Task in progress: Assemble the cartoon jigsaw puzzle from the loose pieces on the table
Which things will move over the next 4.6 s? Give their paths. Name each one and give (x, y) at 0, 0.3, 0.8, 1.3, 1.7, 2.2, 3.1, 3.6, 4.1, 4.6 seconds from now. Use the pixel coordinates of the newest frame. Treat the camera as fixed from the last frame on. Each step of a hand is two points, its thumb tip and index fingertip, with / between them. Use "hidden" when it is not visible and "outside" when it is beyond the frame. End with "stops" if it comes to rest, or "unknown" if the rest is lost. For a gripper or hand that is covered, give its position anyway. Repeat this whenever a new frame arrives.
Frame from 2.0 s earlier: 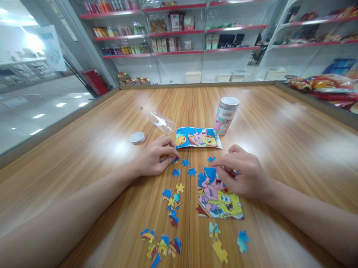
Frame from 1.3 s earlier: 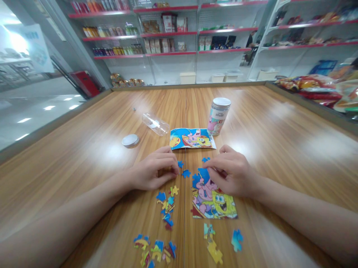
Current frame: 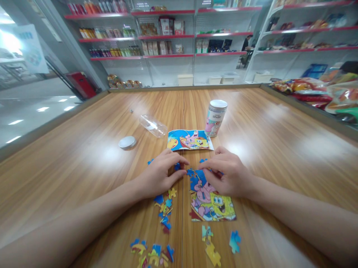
left hand: (187, 172)/(189, 168) (188, 178)/(193, 175) (187, 172)/(191, 169) (186, 170)/(190, 172) (191, 170)/(194, 169) (190, 180)/(193, 180) (187, 180)/(195, 179) (186, 180)/(197, 175) (185, 181)/(194, 178) (178, 176)/(192, 177)
right hand: (206, 171)/(201, 172) (207, 178)/(199, 180) (207, 182)/(202, 185) (206, 180)/(201, 182) (207, 176)/(203, 178) (210, 177)/(207, 181) (209, 180)/(213, 185) (209, 180)/(215, 184) (210, 179)/(214, 185) (206, 177)/(196, 171)

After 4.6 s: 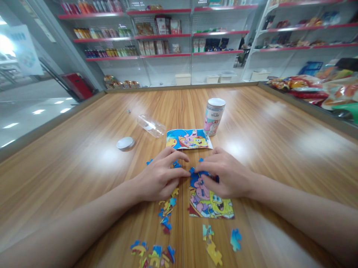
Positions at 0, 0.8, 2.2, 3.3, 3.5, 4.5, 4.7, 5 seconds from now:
blue puzzle piece: hidden (177, 169) (177, 169) (177, 169) (177, 169) (186, 172) stops
left hand: (178, 176)/(191, 176) (166, 155)/(173, 155) unknown
right hand: (205, 176)/(195, 170) (207, 175)/(199, 178) (211, 171)/(204, 172) (211, 166)/(205, 167) (212, 165)/(205, 167) (208, 166)/(201, 168) (208, 166)/(201, 168) (207, 172)/(199, 175)

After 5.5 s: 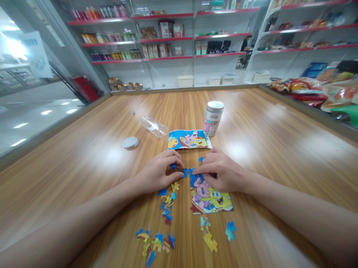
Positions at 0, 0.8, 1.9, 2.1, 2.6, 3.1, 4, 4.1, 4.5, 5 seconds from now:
blue puzzle piece: hidden hidden (173, 167) (174, 168) (174, 169) (181, 174) (173, 174) stops
blue edge puzzle piece: hidden hidden hidden hidden hidden (169, 168) (169, 168) (169, 168) (170, 167) (183, 167)
left hand: (182, 174)/(182, 171) (178, 175)/(191, 169) (169, 164)/(174, 162) (170, 165)/(172, 164) (173, 166)/(172, 166) (177, 170)/(180, 164) (169, 173)/(179, 165) (167, 170)/(176, 164) (167, 169)/(170, 165) (180, 167)/(181, 165)

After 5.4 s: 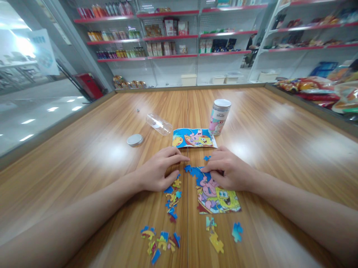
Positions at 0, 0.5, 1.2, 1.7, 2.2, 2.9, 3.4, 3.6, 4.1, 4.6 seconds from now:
blue puzzle piece: (177, 174) (177, 174) (177, 174) (177, 174) (177, 174) (179, 167) (178, 167) (177, 169) (175, 171) (175, 171)
left hand: (180, 173)/(191, 161) (186, 176)/(189, 170) (185, 172)/(187, 171) (180, 171)/(189, 172) (174, 173)/(176, 174) (177, 168)/(180, 165) (178, 169)/(175, 167) (176, 170)/(178, 167) (168, 150)/(169, 149) (173, 158)/(175, 155)

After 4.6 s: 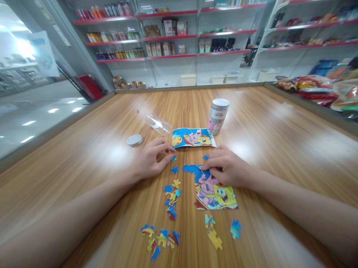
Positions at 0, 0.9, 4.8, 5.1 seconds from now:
left hand: (172, 157)/(175, 155) (177, 173)/(182, 167) (185, 175)/(199, 172) (185, 177)/(198, 172)

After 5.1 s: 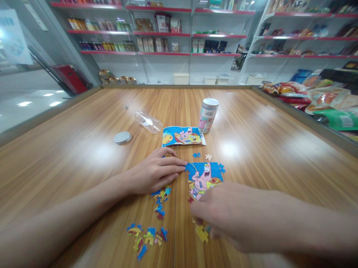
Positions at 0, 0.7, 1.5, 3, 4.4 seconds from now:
left hand: (174, 175)/(187, 169) (176, 172)/(187, 167) (173, 167)/(171, 162) (177, 172)/(186, 158) (177, 162)/(177, 160)
right hand: (215, 226)/(209, 227) (185, 171)/(190, 169) (192, 170)/(185, 172) (189, 161)/(189, 159) (192, 161)/(188, 162)

